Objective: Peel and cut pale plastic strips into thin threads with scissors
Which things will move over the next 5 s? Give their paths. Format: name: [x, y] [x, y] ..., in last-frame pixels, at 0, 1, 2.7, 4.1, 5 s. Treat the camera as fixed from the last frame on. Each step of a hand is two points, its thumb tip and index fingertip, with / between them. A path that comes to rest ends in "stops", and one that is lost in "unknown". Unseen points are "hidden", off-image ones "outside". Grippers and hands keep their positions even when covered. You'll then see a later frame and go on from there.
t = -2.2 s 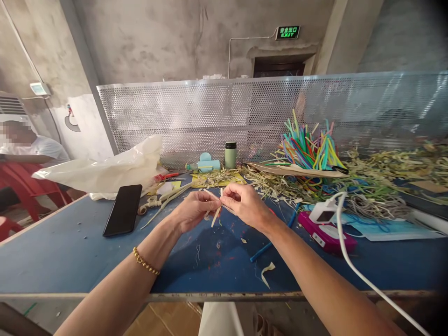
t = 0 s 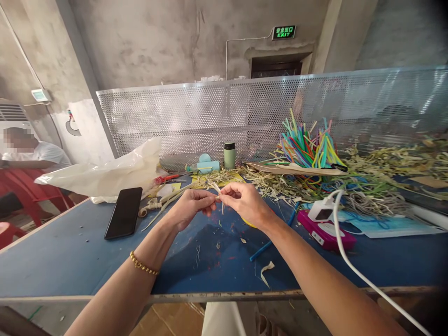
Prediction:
knotted pale strip figure: [218, 194] [216, 216] [209, 218] stops
thin pale strip scrap: hidden hidden hidden [240, 181] [226, 168]
left hand: [220, 199]/[218, 207] [214, 223]/[213, 225] [199, 201]/[189, 206] [235, 188]/[235, 190] [223, 174]/[223, 177]
right hand: [220, 197]/[220, 200] [219, 219]/[217, 218] [266, 185]/[268, 185] [240, 176]/[242, 180] [228, 162]/[231, 160]

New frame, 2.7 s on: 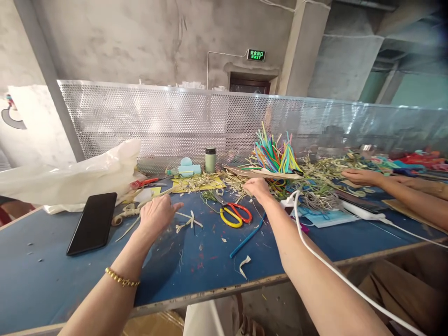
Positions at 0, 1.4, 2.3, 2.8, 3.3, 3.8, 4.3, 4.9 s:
long wide pale strip: hidden hidden hidden hidden hidden [168, 161] [192, 170] [190, 180]
thin pale strip scrap: hidden [221, 183] [209, 171] hidden hidden hidden hidden hidden
left hand: [182, 204]/[171, 210] [217, 190]/[217, 192] [206, 177]/[206, 179] [180, 182]/[183, 182] [144, 187]/[147, 187] [172, 162]/[173, 164] [192, 169]/[192, 171] [180, 175]/[182, 173]
right hand: [243, 186]/[245, 187] [221, 179]/[223, 182] [211, 166]/[214, 165] [237, 174]/[234, 173] [233, 175]/[233, 181] [212, 175]/[212, 181] [206, 182]/[200, 184] [205, 185]/[202, 182]

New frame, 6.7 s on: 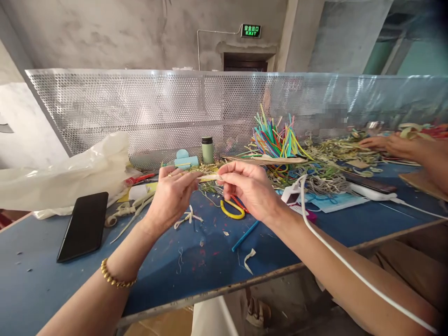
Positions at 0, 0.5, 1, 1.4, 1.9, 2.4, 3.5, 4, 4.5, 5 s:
red and yellow scissors: [232, 203] [232, 203] [235, 202] [241, 189] [251, 180] [230, 184] [213, 186] [205, 189] [232, 179] [254, 191]
long wide pale strip: [207, 177] [198, 177] [187, 174] [183, 173] [174, 172] [175, 169] [179, 173] [179, 178] [166, 178] [183, 190]
left hand: [200, 182]/[207, 179] [190, 178]/[190, 186] [190, 181]/[192, 179] [185, 176]/[179, 180] [178, 172]/[172, 176] [180, 171]/[178, 169] [186, 179]/[189, 170] [183, 182]/[182, 182] [169, 168]/[161, 175] [189, 189]/[178, 195]
right hand: [222, 176]/[221, 174] [214, 172]/[214, 172] [233, 204]/[234, 201] [233, 191]/[236, 195] [243, 179]/[244, 174] [218, 191]/[217, 183] [197, 193]/[199, 187] [195, 194]/[194, 192] [229, 180]/[229, 174] [213, 185]/[214, 186]

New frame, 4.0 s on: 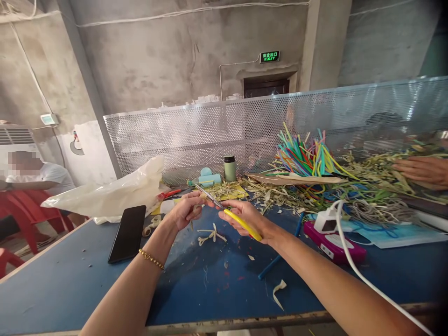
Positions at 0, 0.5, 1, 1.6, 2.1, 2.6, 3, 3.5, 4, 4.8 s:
red and yellow scissors: [230, 213] [255, 201] [276, 218] stops
long wide pale strip: [204, 198] [193, 198] [208, 209] [183, 227] [163, 242] stops
short pale strip piece: hidden hidden hidden hidden [235, 203] [236, 233] [239, 243] stops
left hand: [207, 202]/[207, 202] [195, 188]/[189, 195] [213, 209]/[203, 214] [180, 228]/[176, 232] [234, 204]/[234, 211] [231, 221]/[234, 220] [236, 246]/[239, 246] [234, 246]/[239, 251] [234, 245]/[238, 249] [237, 246]/[241, 251]
right hand: [218, 214]/[218, 212] [252, 201]/[252, 195] [235, 205]/[236, 206] [236, 203]/[235, 207] [238, 206]/[236, 207] [243, 235]/[238, 242] [243, 245]/[243, 249] [247, 240]/[246, 244] [246, 245]/[249, 251] [245, 242]/[248, 250]

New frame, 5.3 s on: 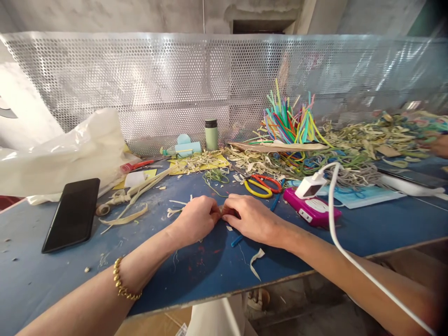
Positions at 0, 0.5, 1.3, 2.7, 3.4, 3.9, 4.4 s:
short pale strip piece: [221, 212] [226, 206] [224, 218] [226, 220] stops
left hand: [215, 214]/[218, 220] [215, 192]/[219, 195] [215, 213]/[222, 206] [222, 219]/[222, 217] [217, 217]/[222, 224] stops
right hand: [226, 216]/[230, 219] [228, 200]/[230, 205] [228, 209]/[230, 212] [233, 214]/[232, 219] [230, 219]/[229, 221] stops

